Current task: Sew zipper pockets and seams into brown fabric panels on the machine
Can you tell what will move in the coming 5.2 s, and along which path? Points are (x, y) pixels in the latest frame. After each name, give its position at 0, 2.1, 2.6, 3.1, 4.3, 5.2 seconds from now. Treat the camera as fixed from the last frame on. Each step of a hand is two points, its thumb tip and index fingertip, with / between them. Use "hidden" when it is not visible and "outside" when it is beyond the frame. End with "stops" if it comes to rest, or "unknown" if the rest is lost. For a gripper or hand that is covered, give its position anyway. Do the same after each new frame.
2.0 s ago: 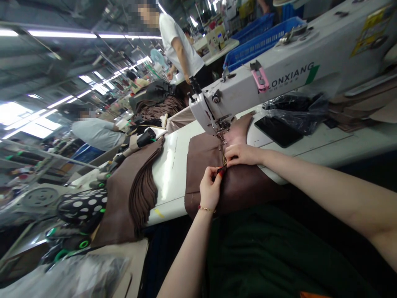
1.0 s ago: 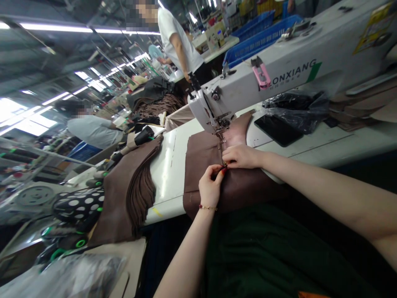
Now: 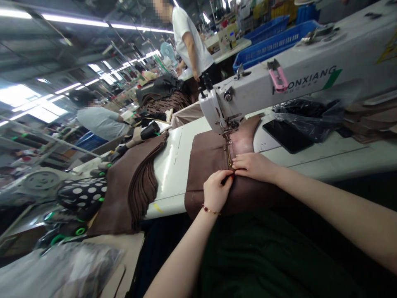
brown fabric panel with zipper: (228, 172) (220, 178) (222, 177) (225, 174) (226, 173) (224, 176)
left hand: (231, 177)/(235, 174) (193, 199)/(200, 187) (184, 200)/(193, 189) (182, 200)/(191, 193) (231, 181)/(235, 178) (190, 202)/(197, 189)
right hand: (236, 173)/(234, 172) (243, 183)/(241, 187) (250, 180)/(239, 182) (253, 182)/(236, 182) (237, 179)/(240, 178) (254, 184)/(237, 183)

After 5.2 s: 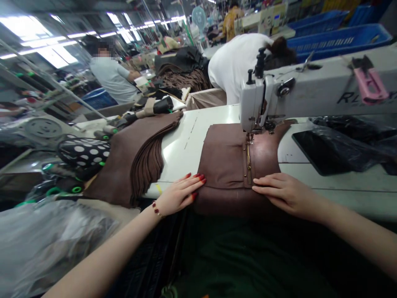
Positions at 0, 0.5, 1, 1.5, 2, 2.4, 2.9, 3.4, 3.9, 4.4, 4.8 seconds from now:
brown fabric panel with zipper: (239, 178) (238, 175) (242, 172) (244, 171) (244, 164) (243, 158) (242, 150) (241, 148) (241, 148) (244, 149) (241, 152)
left hand: (195, 194)/(206, 183) (206, 174)/(207, 177) (242, 181)/(251, 164) (244, 169)/(251, 154) (236, 163)/(248, 158) (233, 159)/(247, 152) (233, 150)/(246, 145) (233, 149)/(246, 144) (233, 149)/(246, 143) (231, 148)/(243, 144) (230, 146)/(239, 141)
right hand: (270, 196)/(254, 190) (271, 197)/(255, 190) (270, 195)/(252, 186) (268, 180)/(252, 174) (264, 167)/(249, 161) (263, 157)/(248, 151) (264, 152)/(253, 145) (264, 150)/(253, 144) (264, 151)/(254, 145) (263, 148)/(254, 146) (269, 151)/(268, 153)

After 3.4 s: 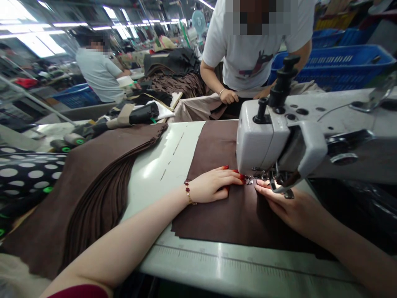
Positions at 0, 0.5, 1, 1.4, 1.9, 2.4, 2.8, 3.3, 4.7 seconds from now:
brown fabric panel with zipper: (239, 190) (239, 190) (243, 193) (239, 200) (245, 225) (235, 223) (231, 221) stops
pink thread snips: hidden hidden hidden hidden hidden outside (268, 201) (261, 191) (263, 192)
left hand: (227, 191)/(245, 186) (228, 191)/(246, 185) (225, 188)/(242, 183) (224, 184)/(236, 176) (242, 213)/(255, 199) (239, 211)/(256, 204) (239, 211)/(253, 200) (237, 211)/(249, 200) (235, 208)/(248, 195)
right hand: (270, 198)/(256, 187) (270, 199)/(256, 187) (270, 196)/(256, 189) (281, 207)/(277, 207) outside/(357, 224) outside/(373, 223) (269, 202)/(274, 207) (261, 194)/(266, 199) (261, 192)/(263, 197)

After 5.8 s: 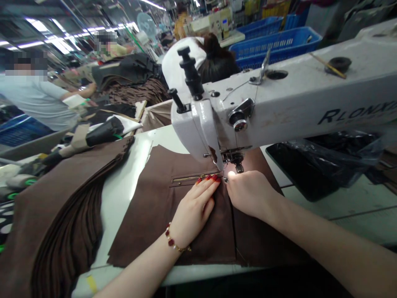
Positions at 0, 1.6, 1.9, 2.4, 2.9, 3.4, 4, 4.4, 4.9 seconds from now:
pink thread snips: (227, 180) (230, 180) (231, 182) (267, 165) outside (376, 100) stops
left hand: (211, 198)/(220, 183) (213, 197)/(222, 184) (214, 197)/(223, 182) (216, 198)/(223, 182) (219, 199)/(227, 187) (219, 200)/(228, 189) (219, 199)/(227, 185) (218, 200)/(227, 184) (219, 199)/(228, 189)

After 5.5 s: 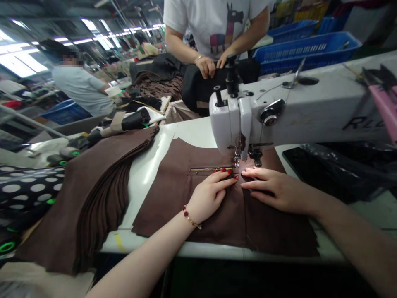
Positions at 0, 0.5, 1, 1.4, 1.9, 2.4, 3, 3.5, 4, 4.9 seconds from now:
brown fabric panel with zipper: (225, 197) (224, 196) (225, 197) (216, 188) (223, 198) (222, 190) (221, 185) (222, 183) (219, 183) (215, 182)
left hand: (224, 188)/(237, 181) (224, 190)/(240, 182) (228, 191)/(239, 184) (228, 196)/(240, 185) (223, 193)/(236, 181) (224, 190)/(237, 178) (224, 183)/(236, 174) (224, 181)/(235, 174) (220, 182)/(236, 176) (229, 210)/(241, 195)
right hand: (256, 195)/(242, 188) (248, 210)/(239, 193) (250, 187)/(238, 176) (249, 187)/(236, 176) (250, 186)/(238, 175) (251, 183)/(238, 171) (249, 177)/(238, 167) (252, 179)/(239, 170) (240, 197)/(238, 191) (255, 196)/(243, 192)

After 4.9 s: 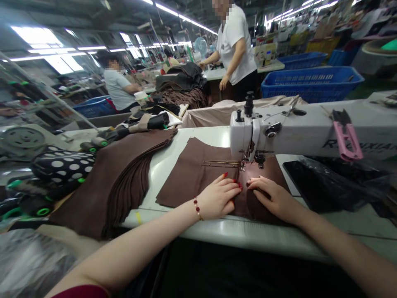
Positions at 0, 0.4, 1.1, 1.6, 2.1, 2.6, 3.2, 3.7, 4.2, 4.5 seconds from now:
small dark label: hidden hidden hidden hidden hidden (292, 185) (250, 193) (246, 194) stops
left hand: (233, 203)/(243, 193) (230, 216)/(241, 199) (241, 209)/(243, 203) (238, 209)/(240, 193) (238, 207)/(239, 192) (240, 211)/(247, 195) (240, 210)/(243, 195) (240, 209)/(242, 193) (240, 210)/(242, 198) (240, 210)/(242, 198)
right hand: (256, 195)/(246, 191) (258, 217)/(245, 208) (253, 201)/(241, 188) (266, 208)/(253, 201) (334, 166)/(333, 168) (305, 196)/(293, 184) (261, 212)/(247, 201) stops

